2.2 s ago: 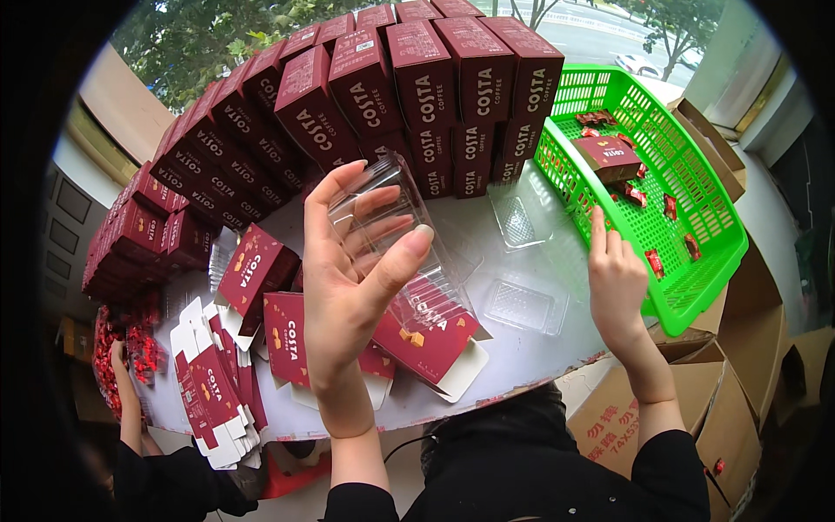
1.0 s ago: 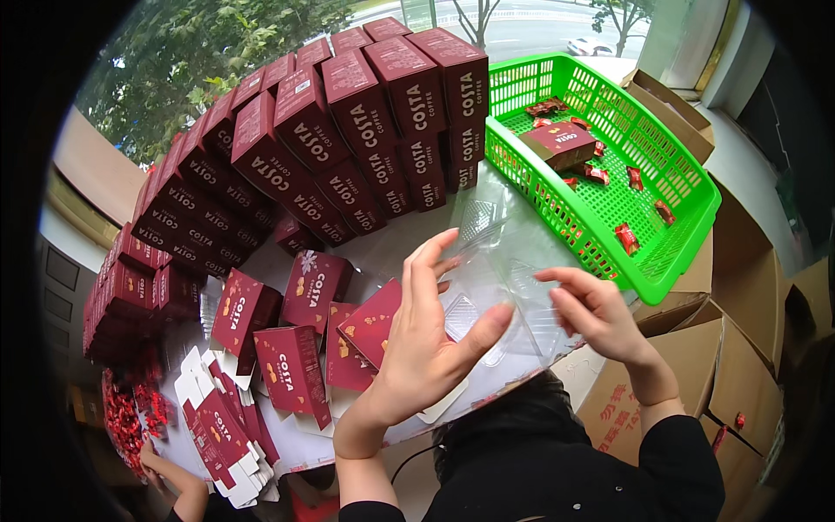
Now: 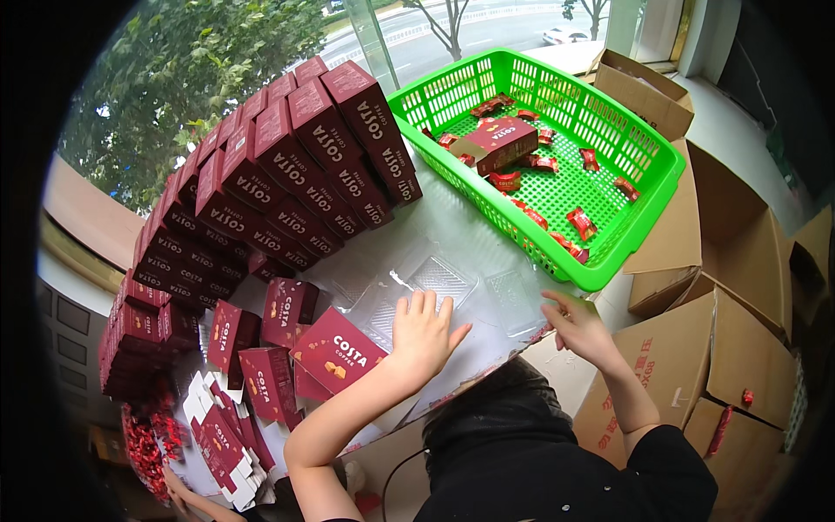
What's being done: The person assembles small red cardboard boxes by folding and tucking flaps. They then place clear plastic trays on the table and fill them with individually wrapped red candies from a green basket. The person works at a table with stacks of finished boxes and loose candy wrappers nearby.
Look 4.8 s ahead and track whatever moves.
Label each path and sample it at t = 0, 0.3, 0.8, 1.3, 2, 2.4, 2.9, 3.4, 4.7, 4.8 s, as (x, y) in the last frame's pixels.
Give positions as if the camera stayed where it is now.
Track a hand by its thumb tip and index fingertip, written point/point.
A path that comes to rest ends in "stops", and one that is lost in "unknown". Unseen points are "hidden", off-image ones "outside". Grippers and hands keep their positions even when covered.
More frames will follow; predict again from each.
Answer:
open red Costa box with flower print: (496, 145) (496, 145) (491, 145) (510, 110) (397, 215) (295, 256) (266, 315) stops
left hand: (466, 327)/(444, 299) (459, 328)/(442, 300) (461, 328)/(444, 298) (424, 311)/(402, 281) (358, 232)/(386, 230) (267, 310)/(269, 294) (325, 380)/(303, 361) (502, 353)/(498, 353) (478, 337)/(491, 307) (472, 336)/(487, 308)
right hand: (545, 310)/(544, 292) (537, 326)/(536, 300) (525, 159)/(487, 131) (535, 134)/(517, 122) (443, 234)/(423, 226) (534, 246)/(523, 233) (586, 391)/(588, 377) (556, 450)/(563, 444) (548, 433)/(546, 433) (550, 426)/(547, 429)

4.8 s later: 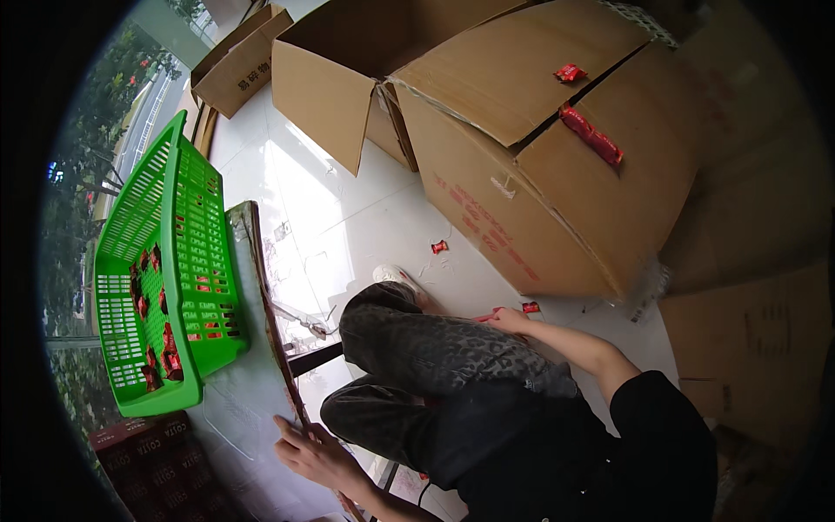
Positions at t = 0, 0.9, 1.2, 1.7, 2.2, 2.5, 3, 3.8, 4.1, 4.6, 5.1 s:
green plastic basket: (164, 274) (164, 274) (164, 274) (164, 274) (164, 274) (170, 279) (113, 195) hidden hidden hidden (75, 187)
red wrapped candy: (440, 247) (437, 246) (428, 256) (328, 143) hidden hidden hidden hidden hidden hidden hidden
pile of red wrapped candies: (154, 320) (154, 320) (154, 320) (154, 320) (154, 320) (154, 320) (128, 226) (107, 264) (139, 344) (187, 354) (187, 354)
left hand: (305, 433)/(273, 417) (306, 480)/(285, 470) outside (326, 427)/(296, 429) (326, 389)/(287, 396) (277, 390)/(248, 379) (270, 393)/(242, 385) (270, 394)/(239, 381) (268, 401)/(238, 392) (264, 398)/(237, 395) (262, 404)/(235, 400)
right hand: (491, 321)/(494, 323) (447, 270)/(446, 265) (435, 278)/(435, 275) (327, 158)/(332, 132) (199, 149)/(227, 105) (194, 162)/(202, 149) unknown

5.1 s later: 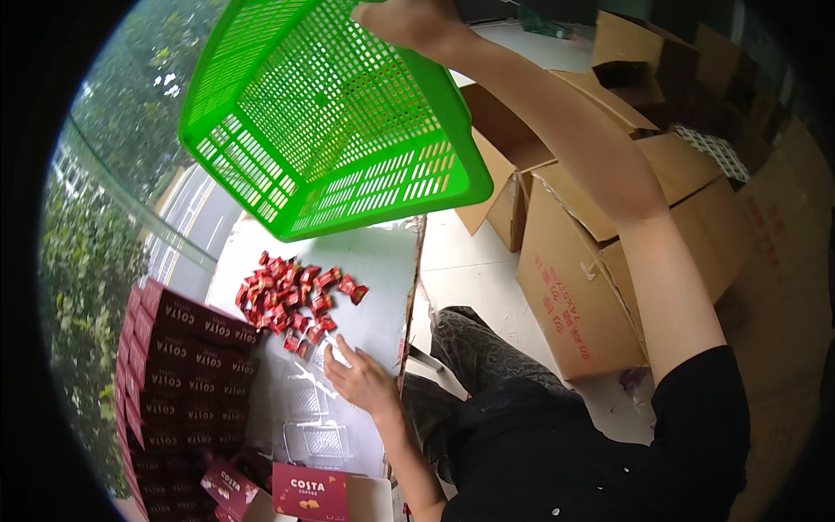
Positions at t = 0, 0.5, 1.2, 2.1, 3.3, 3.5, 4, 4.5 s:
green plastic basket: (333, 117) (683, 146) (697, 191) (661, 186) stops
open red Costa box: (320, 493) (320, 493) (320, 493) (325, 481) (300, 489) stops
clear plastic tray: (326, 359) (326, 359) (326, 359) (326, 359) (328, 369) (336, 373) stops
clear plastic tray: (317, 441) (317, 441) (317, 441) (317, 441) (310, 460) (318, 456) (298, 443) (298, 443)
left hand: (357, 353)/(336, 339) (368, 351)/(349, 336) (376, 351)/(352, 336) (368, 507)/(325, 519) (363, 448)/(317, 445) (370, 440)/(345, 430) (375, 451)/(366, 439) (365, 458)/(351, 444)
right hand: (376, 14)/outside (759, 136)/(765, 143) (731, 189)/(741, 186) (346, 282)/(349, 270) (352, 329)/(350, 304) (363, 344)/(345, 319) (303, 341)/(290, 330) (303, 350)/(285, 332)

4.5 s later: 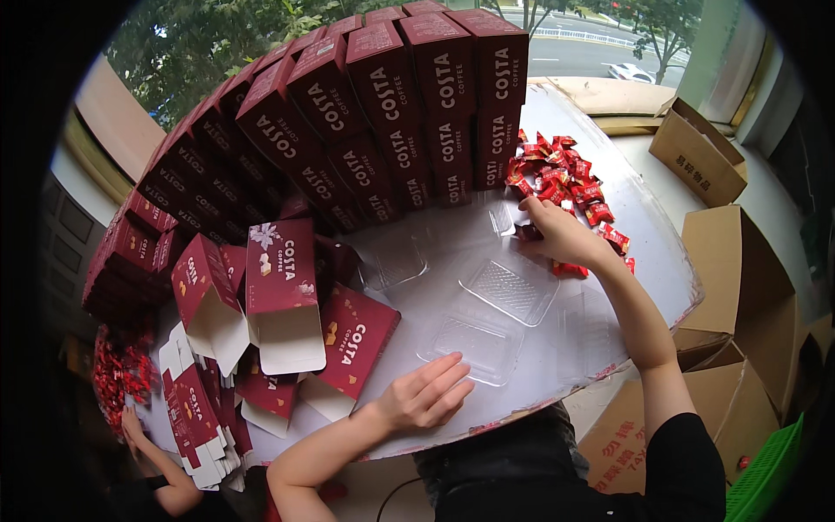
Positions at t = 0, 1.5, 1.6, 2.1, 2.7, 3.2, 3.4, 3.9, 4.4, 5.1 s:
clear plastic tray: (475, 348) (465, 371) (464, 371) (470, 366) (479, 370) (485, 369) (486, 364) (494, 354) (493, 354) (482, 357)
pair of red wrapped candies: (528, 231) (481, 354) (480, 355) (478, 360) (478, 356) (478, 356) (475, 351) (477, 351) stops
pair of red wrapped candies: hidden (576, 256) (576, 256) (576, 256) (576, 256) (576, 256) (576, 256) (587, 243) (578, 256) (506, 375)
left hand: (452, 395)/(466, 378) (475, 395)/(464, 347) (475, 396)/(463, 347) (480, 396)/(489, 386) (472, 393)/(493, 379) (471, 384)/(476, 374) (471, 391)/(472, 373) (477, 391)/(474, 372) (476, 391)/(473, 368) (471, 395)/(472, 366)
right hand: (521, 248)/(525, 214) (500, 379)/(470, 358) (497, 381)/(467, 358) (496, 369)/(488, 348) (502, 363)/(496, 355) (510, 366)/(503, 355) (519, 342)/(514, 331) (595, 238)/(599, 222) (577, 271)/(589, 250) (536, 383)/(517, 372)

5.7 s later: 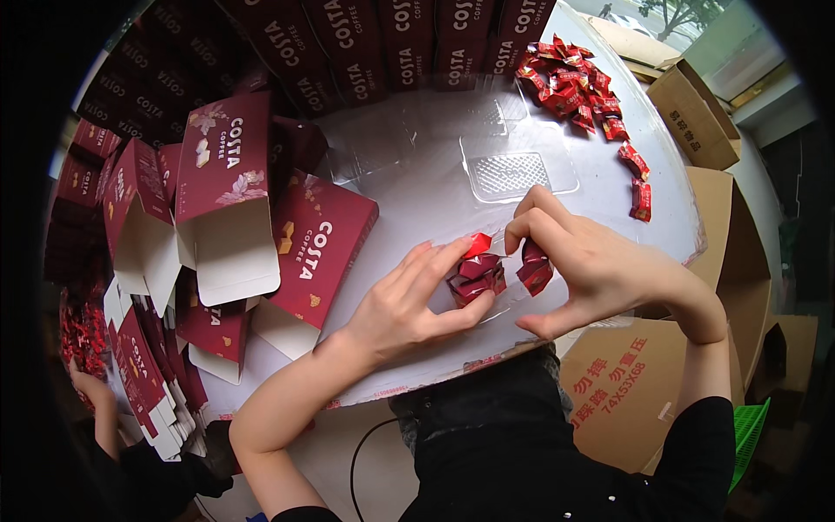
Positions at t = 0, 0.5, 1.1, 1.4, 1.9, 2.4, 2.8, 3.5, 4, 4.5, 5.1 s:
clear plastic tray: (500, 274) (496, 271) (494, 270) (506, 271) (503, 267) (491, 268) (482, 278) stops
pair of red wrapped candies: (476, 256) (474, 255) (475, 251) (474, 252) (470, 249) (468, 251) (460, 262) (464, 257) (464, 256) stops
pair of red wrapped candies: (509, 275) (483, 284) (478, 287) (480, 287) (478, 281) (469, 281) (459, 298) (464, 296) (468, 300) (464, 300) (459, 297)
red wrapped candy: (641, 200) (641, 200) (641, 200) (640, 202) (640, 168) (521, 277) (508, 296) (507, 288) stops
red wrapped candy: (633, 161) (633, 161) (633, 161) (633, 161) (633, 161) (633, 161) (633, 161) (630, 155) (524, 266) (496, 274) (509, 265)
left hand: (458, 297)/(486, 295) (462, 304)/(483, 291) (466, 303)/(502, 292) (462, 303)/(498, 294) (459, 307)/(493, 287) (458, 308)/(480, 295) (473, 312)/(503, 304) (471, 310)/(500, 303) stops
right hand: (530, 282)/(513, 248) (534, 294)/(520, 286) (525, 294)/(516, 282) (631, 184)/(639, 182) (632, 192)/(642, 167) (557, 274)/(522, 266) (536, 316)/(520, 290) (621, 159)/(627, 142) (541, 285)/(522, 255) (535, 282)/(515, 263) (550, 212)/(550, 203)

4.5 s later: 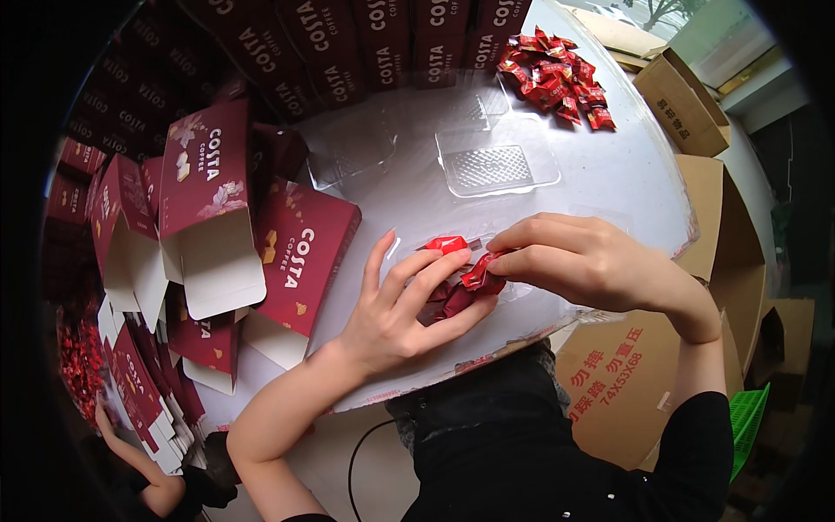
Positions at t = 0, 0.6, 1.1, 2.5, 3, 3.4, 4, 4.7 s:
red wrapped candy: (483, 274) (498, 262) (496, 264) (485, 274) (493, 266) (493, 269) (489, 269) (485, 280)
red wrapped candy: (600, 119) (600, 119) (599, 124) (472, 251) (480, 244) (482, 245) (477, 249) (476, 260)
red wrapped candy: hidden hidden hidden hidden hidden (577, 114) (505, 229) (494, 241)
right hand: (524, 280)/(502, 262) (538, 207)/(537, 198) (602, 132)/(603, 115) (485, 257)/(485, 239) (558, 133)/(548, 117) (568, 130)/(569, 107) (511, 247)/(491, 210) (506, 256)/(503, 234)

